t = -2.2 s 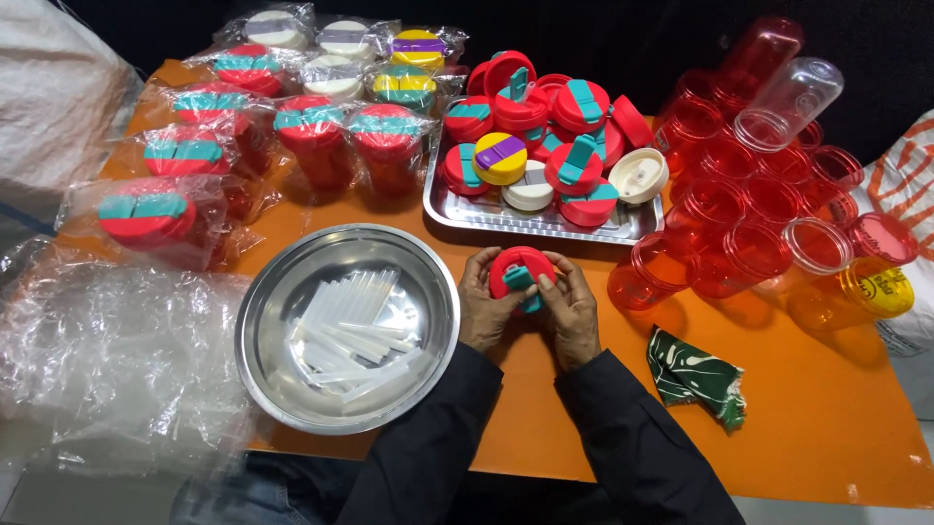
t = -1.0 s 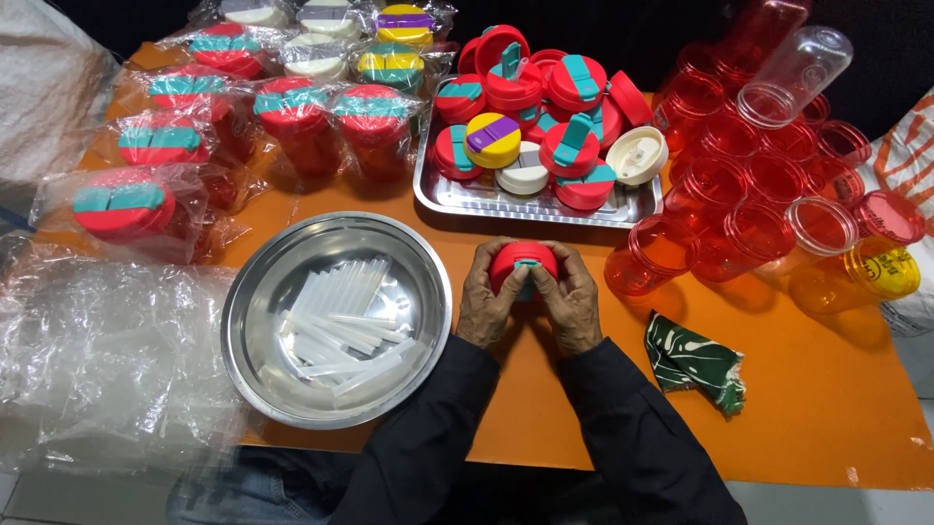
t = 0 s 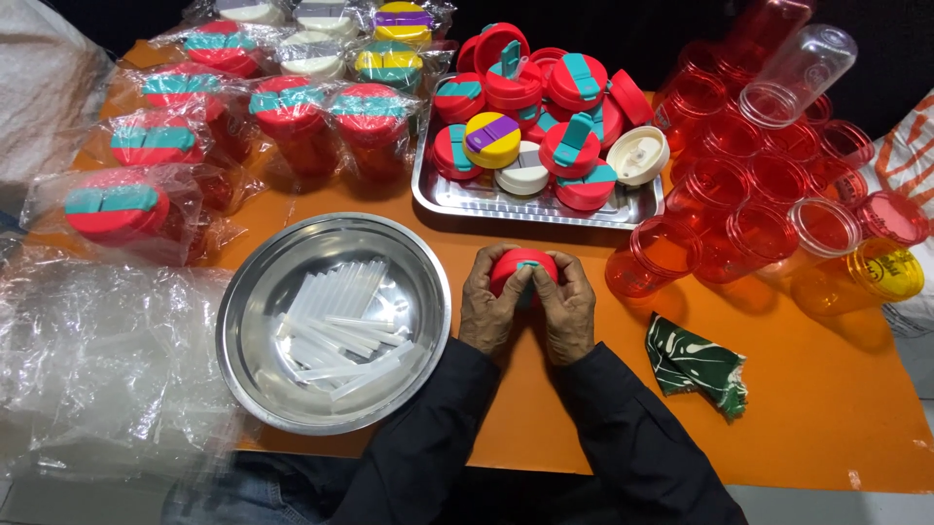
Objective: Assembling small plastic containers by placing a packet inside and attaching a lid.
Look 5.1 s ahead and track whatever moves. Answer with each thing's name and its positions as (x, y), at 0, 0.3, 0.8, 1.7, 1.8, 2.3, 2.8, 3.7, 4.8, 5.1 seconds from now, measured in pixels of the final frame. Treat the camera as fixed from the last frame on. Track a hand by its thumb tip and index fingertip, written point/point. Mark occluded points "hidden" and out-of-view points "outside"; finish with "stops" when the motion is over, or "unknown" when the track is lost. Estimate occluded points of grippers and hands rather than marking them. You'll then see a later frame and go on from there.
red lid with teal flip tab: (522, 273) (519, 277) (534, 285) (522, 284) (521, 287) (521, 293) stops
green leaf-patterned cloth: (696, 365) (696, 365) (696, 365) (651, 356) (628, 356) (590, 316) (546, 294) (517, 297) (535, 283) (529, 278)
left hand: (528, 267)/(516, 248) (511, 255)/(499, 235) (558, 314)/(532, 244) (494, 271)/(531, 261) (489, 272)/(517, 259) (496, 263)/(507, 269) (483, 265)/(511, 262) (495, 258)/(523, 258) (497, 263)/(527, 266) (483, 257)/(522, 265)
right hand: (537, 267)/(542, 254) (533, 259)/(535, 248) (554, 259)/(549, 256) (657, 378)/(674, 354) (644, 378)/(648, 355) (599, 319)/(614, 294) (535, 314)/(538, 284) (513, 288)/(508, 287) (527, 319)/(524, 279) (534, 302)/(540, 293)

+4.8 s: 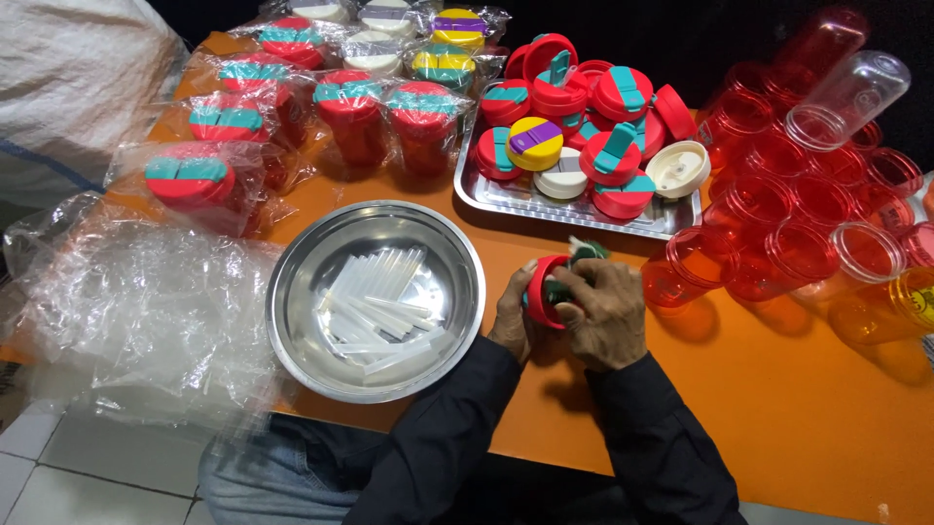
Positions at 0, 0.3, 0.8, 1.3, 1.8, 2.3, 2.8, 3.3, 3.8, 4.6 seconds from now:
green leaf-patterned cloth: (571, 276) (564, 272) (562, 294) (543, 275) (567, 264) (536, 281) (557, 276) (551, 277) (570, 269) (549, 273)
left hand: (532, 257)/(561, 263) (519, 250)/(556, 262) (507, 246)/(537, 257) (523, 257)/(557, 266) (529, 256)/(557, 259) (514, 252)/(551, 263) (512, 259)/(553, 266) (511, 246)/(550, 250) (518, 250)/(556, 252) (518, 252)/(555, 251)
right hand: (560, 311)/(558, 274) (567, 296)/(572, 290) (543, 312)/(559, 307) (574, 284)/(557, 275) (566, 281)/(581, 255) (541, 337)/(536, 287) (579, 332)/(554, 270) (537, 311)/(554, 269) (560, 286)/(573, 278) (544, 308)/(547, 273)

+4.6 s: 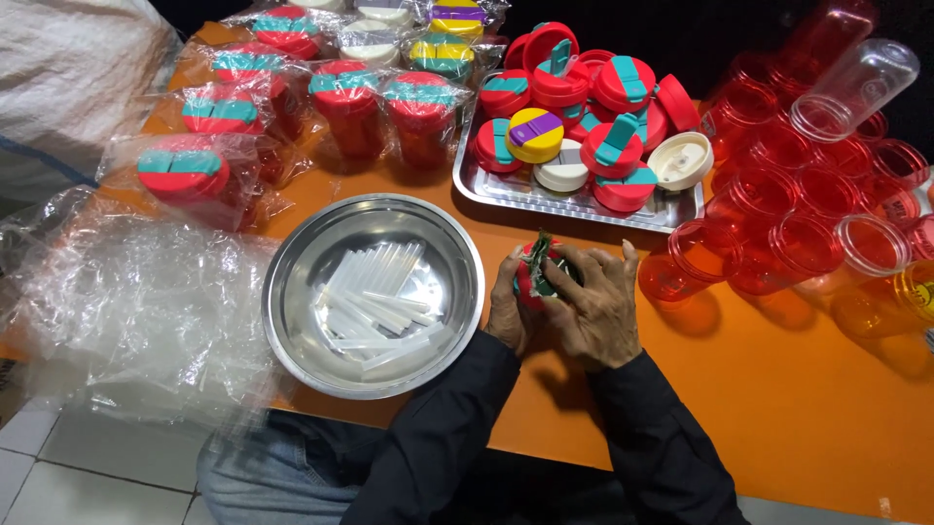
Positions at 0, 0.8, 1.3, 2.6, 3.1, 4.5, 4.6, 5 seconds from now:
green leaf-patterned cloth: (547, 267) (588, 269) (563, 259) (622, 240) (581, 261) (586, 268) (569, 276) (564, 295)
left hand: (516, 245)/(554, 244) (504, 245)/(545, 254) (508, 242)/(545, 242) (525, 256)/(545, 248) (540, 261)/(543, 245) (515, 247)/(541, 245) (511, 247)/(537, 245) (517, 242)/(539, 249)
right hand: (542, 302)/(545, 267) (614, 258)/(605, 254) (557, 293)/(559, 267) (633, 241)/(620, 252) (582, 267)/(567, 265) (603, 286)/(593, 255) (587, 294)/(579, 259) (587, 317)/(572, 284)

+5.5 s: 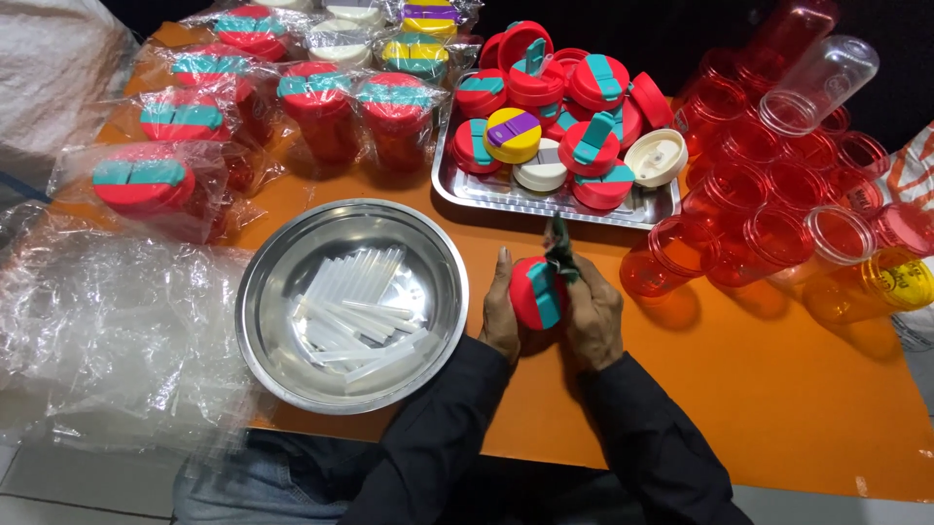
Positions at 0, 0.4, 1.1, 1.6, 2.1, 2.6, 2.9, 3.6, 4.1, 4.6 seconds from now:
red lid with teal flip tab: (537, 293) (517, 289) (515, 295) (527, 285) (529, 283) (533, 297) (527, 285) (527, 284) (527, 304) (528, 290)
green leaf-patterned cloth: (560, 254) (494, 285) (502, 270) (536, 282) (487, 298) (534, 245) (492, 303) (491, 289) (518, 264) (503, 315)
right hand: (575, 271)/(555, 254) (510, 309)/(493, 284) (519, 290)/(506, 265) (555, 299)/(542, 280) (506, 324)/(496, 295) (551, 253)/(545, 240) (491, 346)/(479, 308) (485, 327)/(479, 278) (529, 271)/(526, 248) (516, 356)/(505, 311)

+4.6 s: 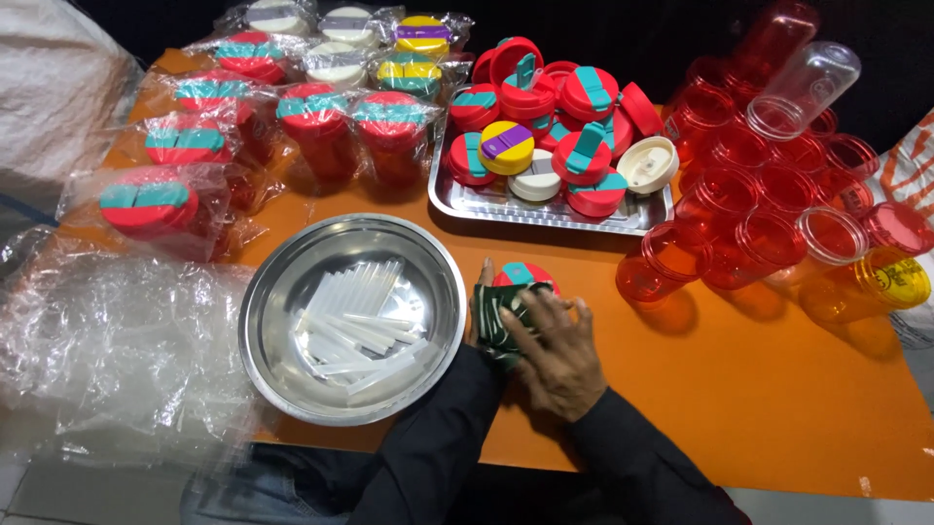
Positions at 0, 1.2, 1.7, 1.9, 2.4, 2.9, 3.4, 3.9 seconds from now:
red lid with teal flip tab: (524, 292) (532, 298) (545, 298) (541, 297) (535, 298) (526, 303) stops
green leaf-patterned cloth: (501, 318) (603, 342) (680, 349) (677, 347) (683, 342) (684, 355) stops
left hand: (506, 249)/(538, 270) (509, 254)/(512, 300) (579, 309)/(549, 263) (580, 312)/(545, 266) (583, 317)/(538, 260) (474, 322)/(472, 307) (390, 339)/(369, 300) (386, 340)/(369, 299)
right hand: (514, 358)/(502, 313) (638, 340)/(634, 326) (717, 341)/(722, 336) (714, 336)/(721, 337) (705, 345)/(720, 337) (525, 328)/(507, 315) (407, 305)/(384, 284) (393, 292)/(380, 287)

